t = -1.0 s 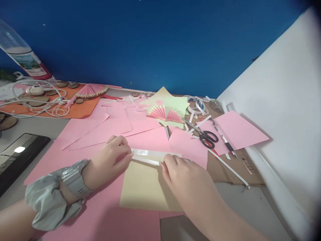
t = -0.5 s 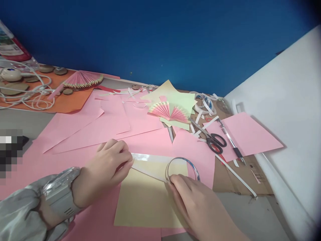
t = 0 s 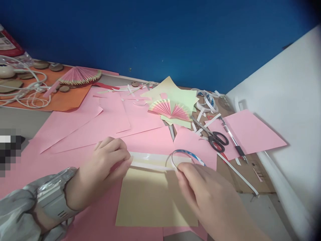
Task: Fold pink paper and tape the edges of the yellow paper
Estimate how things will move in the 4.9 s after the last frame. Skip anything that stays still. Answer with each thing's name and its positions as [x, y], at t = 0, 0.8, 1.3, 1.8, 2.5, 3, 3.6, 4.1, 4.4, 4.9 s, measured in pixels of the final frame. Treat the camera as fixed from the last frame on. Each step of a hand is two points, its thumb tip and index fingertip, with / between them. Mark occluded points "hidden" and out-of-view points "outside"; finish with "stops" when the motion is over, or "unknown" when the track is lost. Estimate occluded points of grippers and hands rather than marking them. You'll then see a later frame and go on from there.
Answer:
yellow paper sheet: [156, 190] [157, 190] [155, 187] [153, 188] [156, 193] [178, 196] [180, 196] [182, 198] stops
thin roll of double-sided tape: [188, 165] [185, 166] [182, 161] [183, 156] stops
left hand: [129, 159]/[125, 169] [128, 157]/[124, 167] [127, 155]/[124, 166] [130, 160]/[128, 170] [134, 169]/[127, 164] [145, 169]/[144, 176] [145, 173]/[147, 178] [144, 176]/[146, 180] [144, 177]/[146, 181] [144, 179]/[147, 182]
right hand: [182, 172]/[184, 181] [172, 171]/[177, 182] [170, 168]/[174, 177] [143, 167]/[141, 172] [152, 171]/[155, 184] [161, 168]/[162, 180] [158, 168]/[162, 181] [155, 172]/[162, 183] stops

